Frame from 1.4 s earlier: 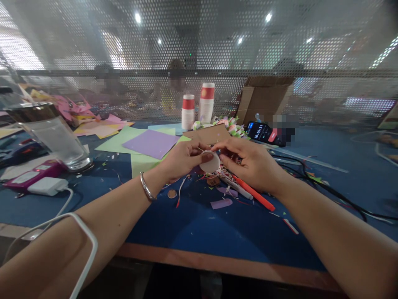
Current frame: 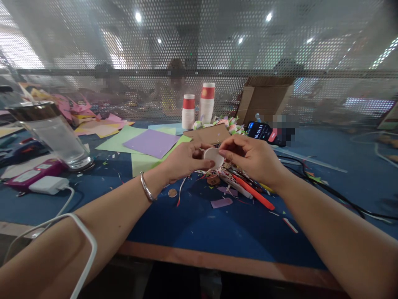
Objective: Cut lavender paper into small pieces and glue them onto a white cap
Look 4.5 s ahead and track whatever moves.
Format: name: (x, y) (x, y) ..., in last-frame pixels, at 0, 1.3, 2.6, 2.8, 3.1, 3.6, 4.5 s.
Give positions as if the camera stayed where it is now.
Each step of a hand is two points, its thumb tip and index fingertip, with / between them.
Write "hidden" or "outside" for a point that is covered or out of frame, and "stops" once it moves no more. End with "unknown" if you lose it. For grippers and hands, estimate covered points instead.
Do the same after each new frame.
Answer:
white round cap: (213, 159) (212, 149) (219, 151) (219, 153) (213, 144) (213, 146) (209, 145)
small lavender paper strip: hidden (196, 151) (204, 148) (203, 149) (198, 134) (204, 140) (215, 151)
left hand: (215, 165)/(216, 152) (215, 155)/(215, 150) (222, 167)/(227, 138) (223, 169)/(227, 141) (221, 157)/(217, 140) (218, 144)/(216, 148) (205, 129)/(212, 151)
right hand: (218, 152)/(220, 154) (217, 152)/(216, 144) (221, 145)/(217, 154) (220, 146)/(213, 152) (222, 144)/(216, 147) (219, 149)/(217, 146) (224, 142)/(219, 154)

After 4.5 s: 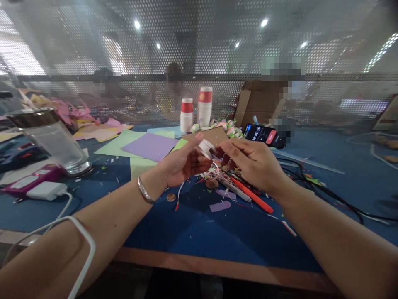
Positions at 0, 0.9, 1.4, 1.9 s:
small lavender paper strip: (212, 154) (213, 157) (202, 140) (203, 136)
left hand: (202, 133)/(210, 154) (201, 136)/(206, 148) (207, 137)/(204, 149) (207, 140)/(208, 147)
right hand: (220, 146)/(216, 158) (217, 154)/(213, 159) (217, 154)/(212, 157) (215, 157)/(212, 161)

